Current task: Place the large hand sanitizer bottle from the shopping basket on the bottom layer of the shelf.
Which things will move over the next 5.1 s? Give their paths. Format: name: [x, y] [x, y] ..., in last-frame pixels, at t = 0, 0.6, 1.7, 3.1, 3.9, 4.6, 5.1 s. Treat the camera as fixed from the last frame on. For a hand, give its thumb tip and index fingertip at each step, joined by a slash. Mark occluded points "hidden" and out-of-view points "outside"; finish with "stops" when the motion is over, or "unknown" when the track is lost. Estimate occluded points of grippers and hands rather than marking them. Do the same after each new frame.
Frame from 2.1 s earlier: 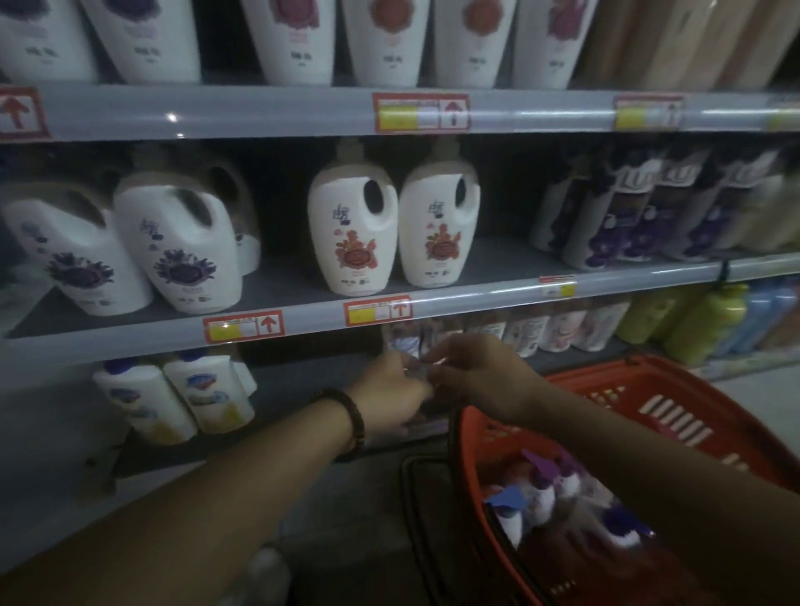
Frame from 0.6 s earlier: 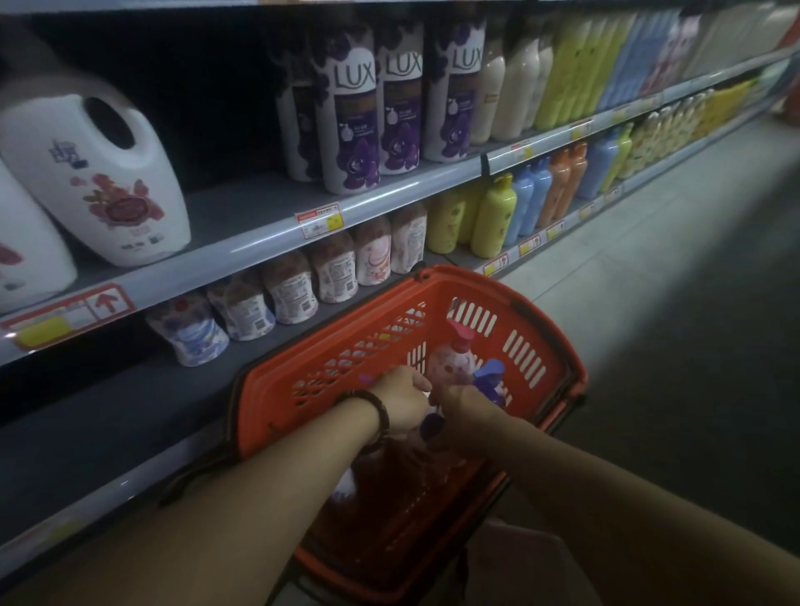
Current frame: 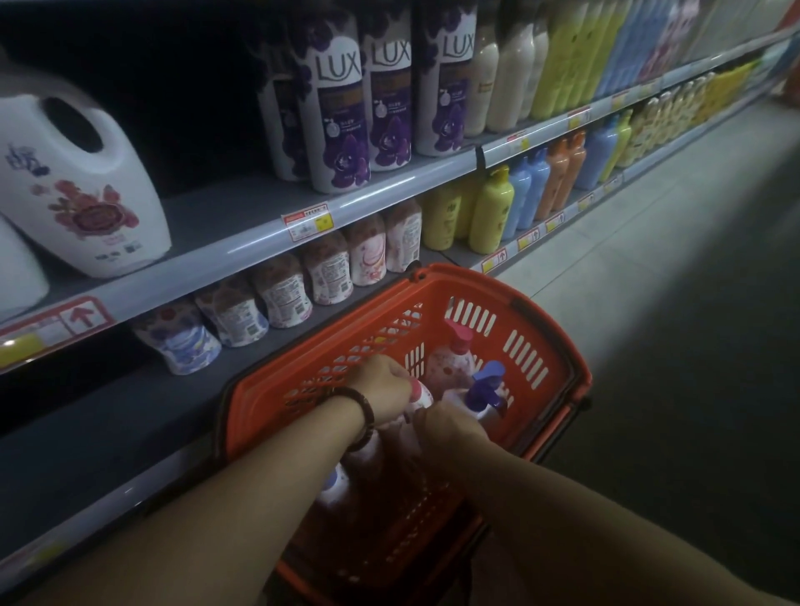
large white and yellow Safeguard pump bottle: [414, 455] [420, 448] [357, 428] outside outside outside outside
left hand: [401, 387]/[414, 388] [384, 395]/[395, 388] [363, 413]/[360, 369] outside outside outside [10, 448]/[8, 450]
right hand: [437, 439]/[428, 429] [431, 423]/[430, 409] [347, 356]/[356, 325] [32, 392]/[28, 333] outside outside outside

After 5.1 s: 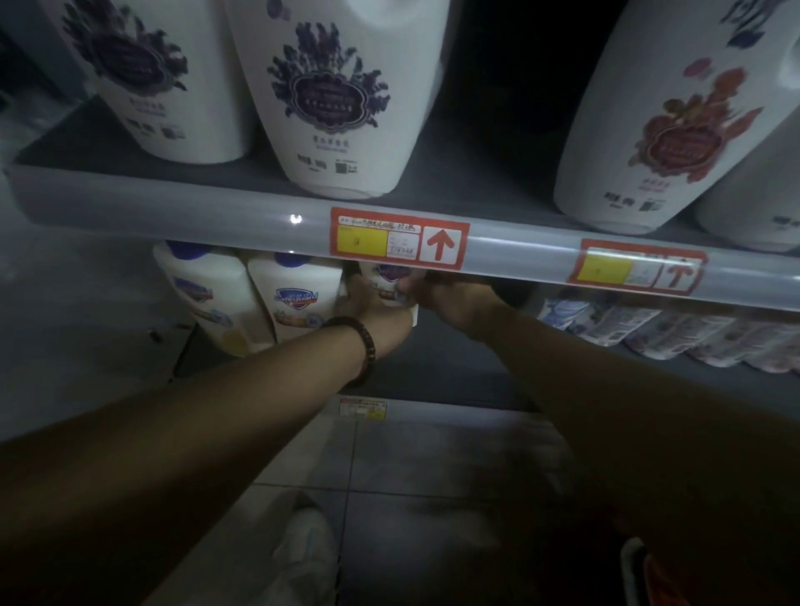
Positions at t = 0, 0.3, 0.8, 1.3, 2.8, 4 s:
large white and yellow Safeguard pump bottle: [390, 287] [384, 287] [380, 285] [381, 286] [367, 290] [367, 290]
left hand: [413, 315]/[383, 304] [409, 307]/[372, 279] [403, 314]/[395, 297] [419, 321]/[414, 309] outside outside
right hand: [406, 285]/[406, 264] [403, 280]/[404, 264] [405, 284]/[395, 269] [403, 304]/[411, 281] outside outside

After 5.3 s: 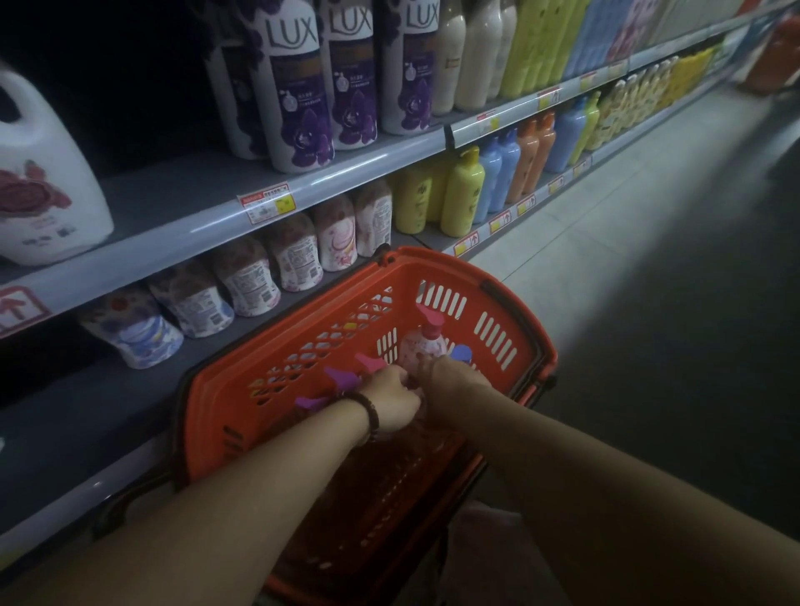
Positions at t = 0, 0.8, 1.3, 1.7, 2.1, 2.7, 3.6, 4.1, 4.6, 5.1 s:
large white and yellow Safeguard pump bottle: [438, 425] [417, 424] [395, 422] [370, 407] [328, 397] [212, 360] outside outside outside outside
left hand: [422, 392]/[416, 400] [401, 385]/[402, 373] [388, 438]/[386, 407] [382, 431]/[380, 382] [325, 414]/[326, 367] [177, 370]/[170, 320] outside outside outside outside
right hand: [426, 396]/[423, 363] [428, 388]/[426, 372] [390, 381]/[400, 369] [372, 351]/[375, 337] [299, 330]/[319, 284] [199, 361]/[198, 332] outside outside outside outside

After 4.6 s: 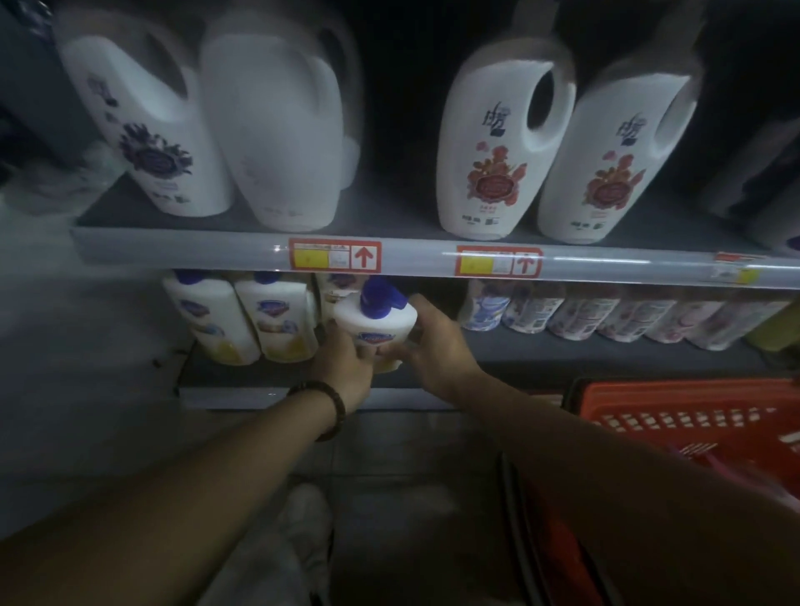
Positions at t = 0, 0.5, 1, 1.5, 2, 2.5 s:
large white and yellow Safeguard pump bottle: [375, 334] [357, 326] [347, 317] stops
left hand: [365, 344]/[356, 316] [350, 331]/[329, 308] [342, 315]/[328, 314] [340, 299]/[333, 307] [344, 306]/[330, 308] [352, 311]/[336, 319]
right hand: [384, 352]/[391, 317] [362, 339]/[371, 304] [350, 328]/[364, 298] [351, 323]/[363, 297] [355, 322]/[365, 300] [363, 316]/[380, 308]

